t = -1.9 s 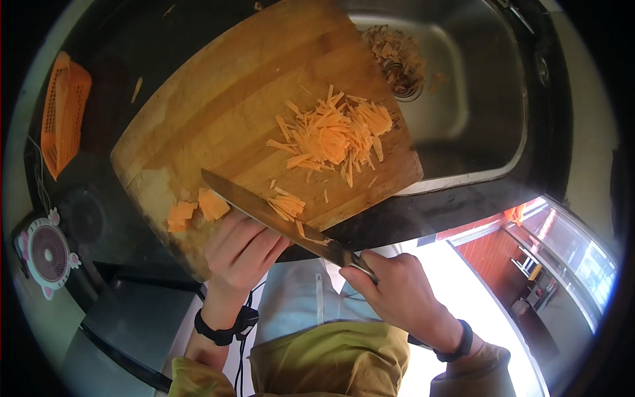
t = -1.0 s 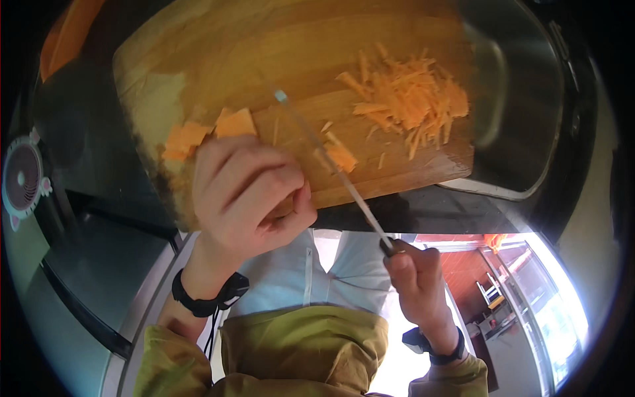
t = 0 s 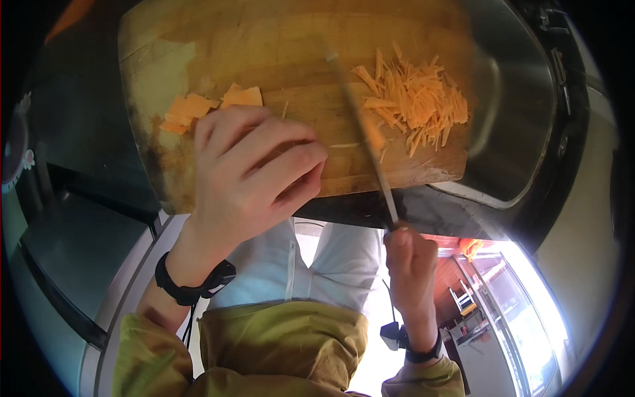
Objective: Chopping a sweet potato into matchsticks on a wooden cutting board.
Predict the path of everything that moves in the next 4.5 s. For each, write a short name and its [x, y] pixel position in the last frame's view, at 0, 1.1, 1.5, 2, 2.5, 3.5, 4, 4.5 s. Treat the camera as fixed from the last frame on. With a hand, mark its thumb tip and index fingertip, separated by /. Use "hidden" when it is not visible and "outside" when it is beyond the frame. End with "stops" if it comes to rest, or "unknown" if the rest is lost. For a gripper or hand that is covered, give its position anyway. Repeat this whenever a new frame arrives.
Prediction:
kitchen knife: [367, 144] [435, 149] [355, 149] [354, 145] [344, 152] [342, 157] [331, 163] [314, 178]
stack of sweet potato slices: [243, 98] [243, 98] [255, 128] [251, 127] [244, 153] [331, 147] [325, 145] hidden
left hand: [299, 162]/[315, 152] [242, 106]/[265, 81] [238, 149]/[246, 108] [237, 149]/[242, 106] [237, 154]/[236, 138] [312, 165]/[329, 137] [317, 157]/[327, 139] [299, 157]/[306, 142]
right hand: [387, 228]/[384, 243] [437, 244]/[413, 254] [372, 241]/[384, 257] [378, 238]/[392, 256] [371, 238]/[388, 252] [369, 250]/[384, 265] [368, 256]/[378, 263] [357, 266]/[371, 272]

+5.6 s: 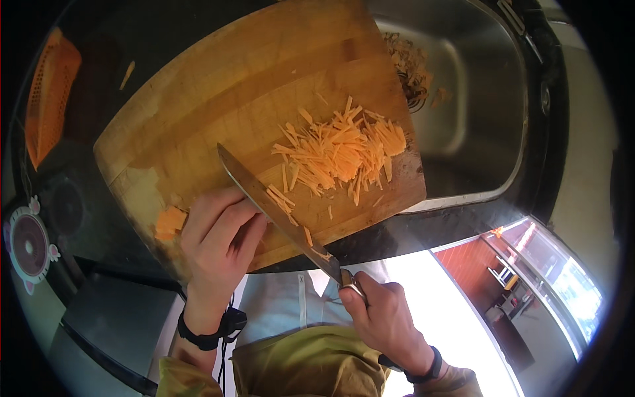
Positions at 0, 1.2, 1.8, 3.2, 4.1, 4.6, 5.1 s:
kitchen knife: [286, 224] [290, 216] [289, 215] [253, 218] [250, 211] [247, 209] [252, 205]
left hand: [261, 215]/[256, 204] [260, 210]/[256, 201] [263, 209]/[260, 198] [244, 215]/[243, 206] [239, 211]/[243, 203] [237, 215]/[238, 209] [243, 215]/[245, 207]
right hand: [334, 293]/[353, 295] [331, 282]/[347, 286] [331, 285]/[347, 291] [300, 292]/[323, 293] [285, 282]/[315, 292] [283, 277]/[314, 288] [287, 271]/[315, 284]

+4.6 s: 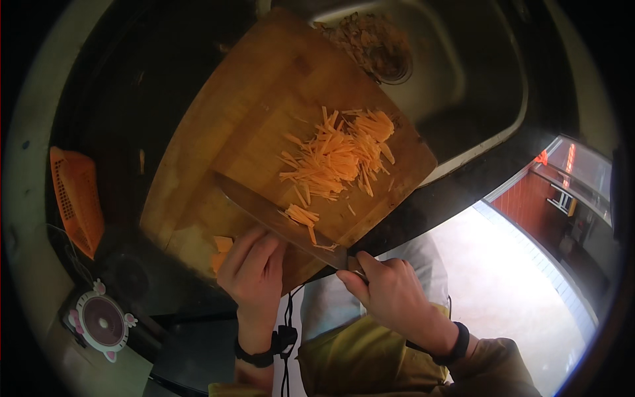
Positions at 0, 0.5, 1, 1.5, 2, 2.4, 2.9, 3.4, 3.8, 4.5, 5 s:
kitchen knife: [286, 228] [289, 223] [294, 220] [292, 219] [292, 217] [292, 224] [286, 228] [290, 218] stops
left hand: [278, 237]/[275, 233] [283, 235]/[280, 229] [285, 232]/[280, 225] [282, 235]/[278, 227] [289, 237]/[281, 228] [279, 243]/[271, 235] [277, 243]/[268, 232] [288, 244]/[281, 234] [285, 247]/[279, 237] [291, 244]/[283, 233] [292, 243]/[286, 234]
right hand: [335, 277]/[366, 278] [336, 271]/[367, 274] [339, 269]/[368, 274] [338, 270]/[366, 278] [340, 268]/[368, 271] [331, 280]/[353, 282] [325, 283]/[350, 285] [333, 276]/[356, 280] [330, 272]/[357, 277] [333, 266]/[351, 269] [336, 260]/[349, 263]

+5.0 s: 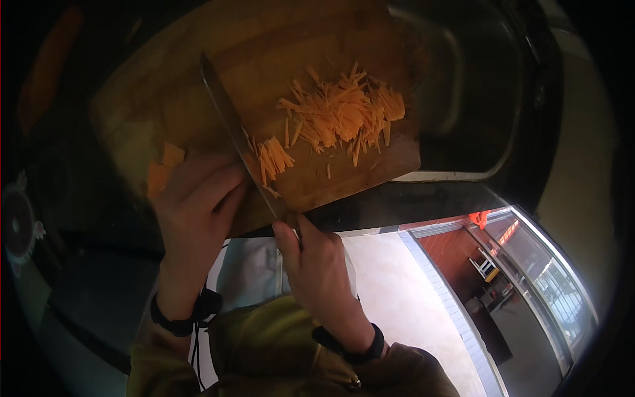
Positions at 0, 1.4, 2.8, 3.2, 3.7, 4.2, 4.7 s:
kitchen knife: [246, 154] [238, 138] [264, 154] [262, 146] [272, 150] [246, 146] [263, 138]
right hand: [278, 222]/[287, 232] [263, 221]/[285, 237] [275, 219]/[292, 241] [279, 214]/[298, 241] [284, 212]/[303, 242] [271, 221]/[288, 245] [283, 213]/[296, 237]

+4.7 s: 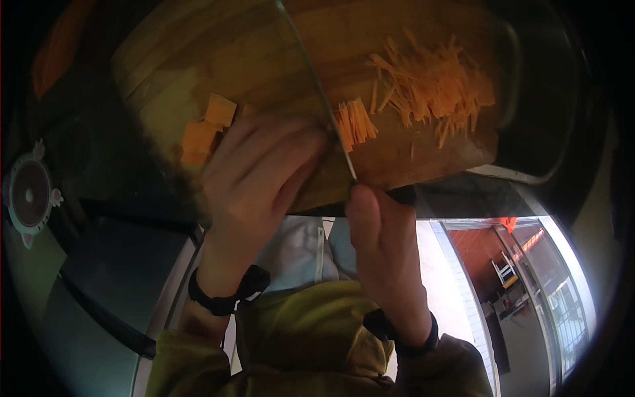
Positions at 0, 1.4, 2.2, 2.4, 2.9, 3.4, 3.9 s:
kitchen knife: [329, 111] [344, 118] [351, 111] [352, 109] [352, 111] [338, 106] [312, 116]
left hand: [308, 150]/[316, 135] [291, 307]/[293, 303] [299, 307]/[282, 297] [299, 310]/[282, 300] [300, 199]/[307, 182] [319, 162]/[331, 146] [307, 161]/[319, 142]
right hand: [346, 191]/[353, 218] [363, 186]/[361, 202] [376, 181]/[375, 213] [380, 180]/[376, 214] [379, 179]/[373, 219] [369, 190]/[369, 219] [347, 200]/[361, 225]

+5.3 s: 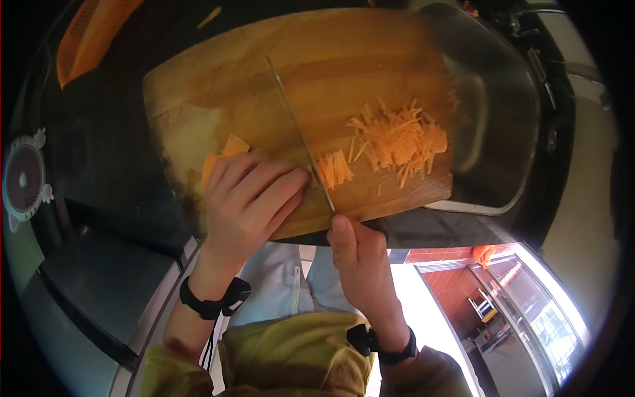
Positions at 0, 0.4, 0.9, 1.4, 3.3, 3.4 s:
kitchen knife: [307, 150] [324, 156] [311, 154] [315, 157] [311, 151] [309, 153]
left hand: [295, 189]/[300, 174] [290, 184]/[298, 164] [287, 190]/[295, 172] [288, 191]/[297, 169] [218, 184]/[214, 147] [217, 183]/[212, 147]
right hand: [332, 220]/[333, 242] [340, 211]/[337, 248] [334, 209]/[329, 245] [336, 207]/[329, 248] [325, 227]/[333, 258] [325, 231]/[334, 260]

